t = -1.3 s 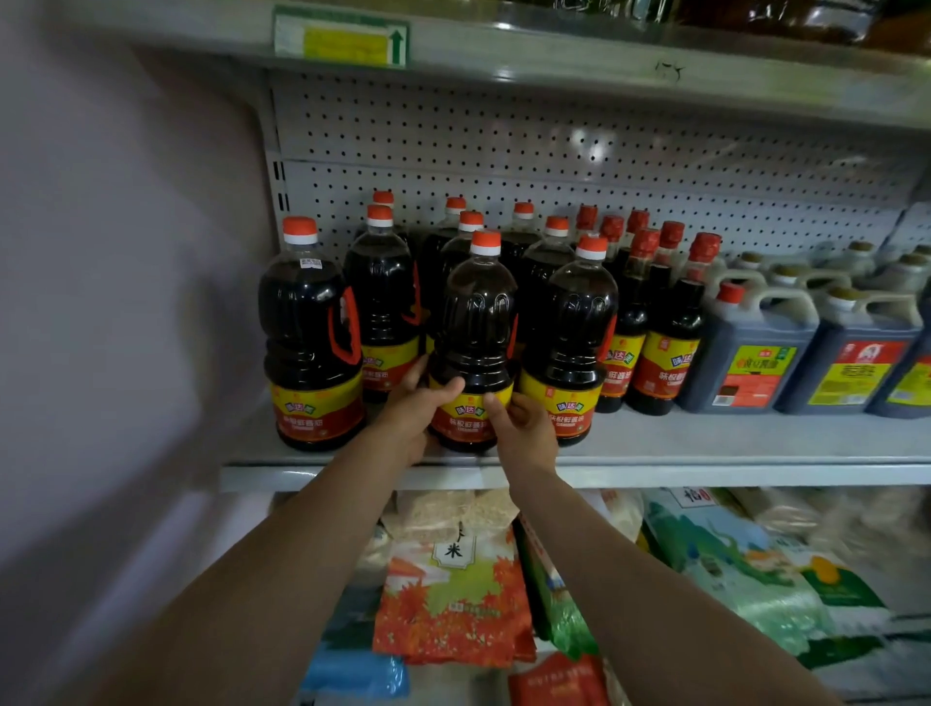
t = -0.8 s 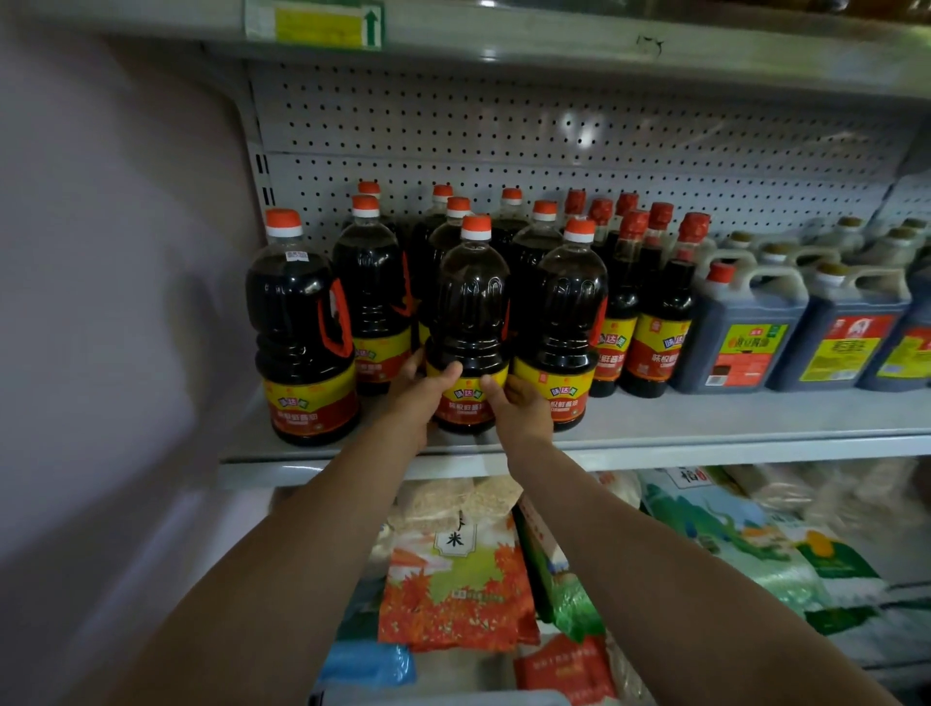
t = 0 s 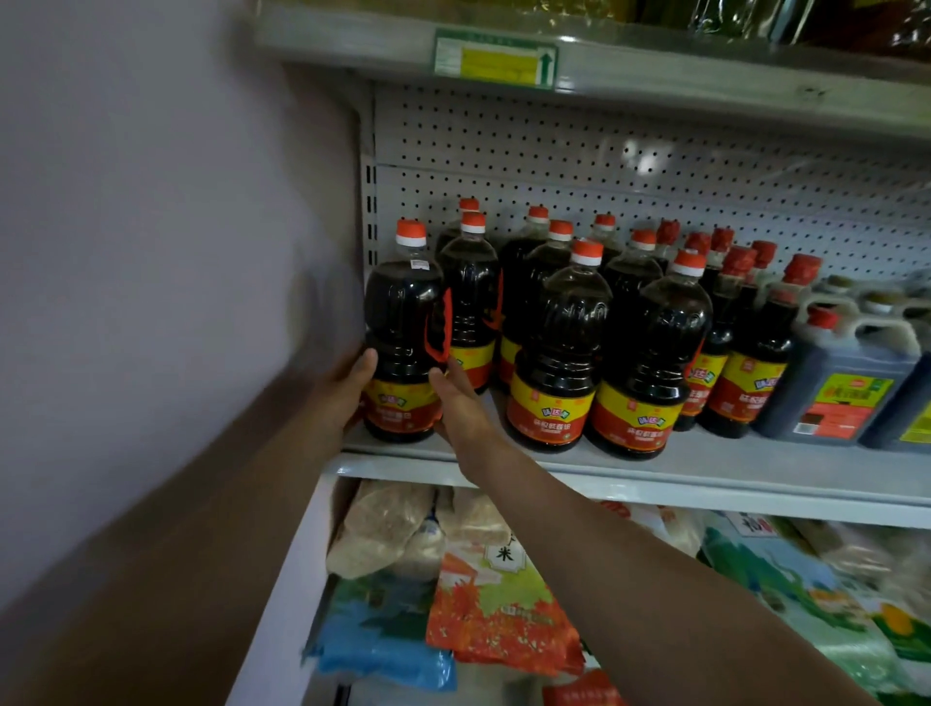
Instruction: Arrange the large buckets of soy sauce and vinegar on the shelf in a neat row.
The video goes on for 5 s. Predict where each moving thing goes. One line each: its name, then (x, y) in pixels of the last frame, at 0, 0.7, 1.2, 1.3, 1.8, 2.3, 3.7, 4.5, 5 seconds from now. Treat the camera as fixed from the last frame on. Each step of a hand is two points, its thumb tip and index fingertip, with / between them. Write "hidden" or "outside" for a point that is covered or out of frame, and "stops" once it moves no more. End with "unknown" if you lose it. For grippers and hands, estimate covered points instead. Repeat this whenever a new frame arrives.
large soy sauce bottle with price sticker: (404, 335) (456, 349) (479, 352) (478, 351) (473, 340) (476, 341) (491, 340) stops
slim soy sauce bottle with red cap: (710, 346) (710, 346) (710, 346) (710, 346) (710, 346) (710, 346) (705, 348) (682, 345) (682, 344)
slim soy sauce bottle with red cap: (759, 354) (759, 354) (759, 354) (759, 354) (759, 354) (759, 354) (752, 354) (737, 351) (739, 349)
left hand: (379, 352)/(371, 355) (441, 380)/(414, 353) (463, 384)/(435, 358) (462, 383)/(433, 356) (459, 368)/(444, 336) (459, 369)/(437, 342) (735, 404)/(676, 388) (706, 400)/(654, 377) (702, 401)/(654, 377)
right hand: (424, 369)/(442, 354) (497, 375)/(485, 364) (517, 401)/(505, 385) (518, 406)/(503, 390) (499, 391)/(493, 370) (526, 388)/(510, 387) (791, 406)/(770, 407) (756, 400)/(757, 394) (759, 399)/(760, 393)

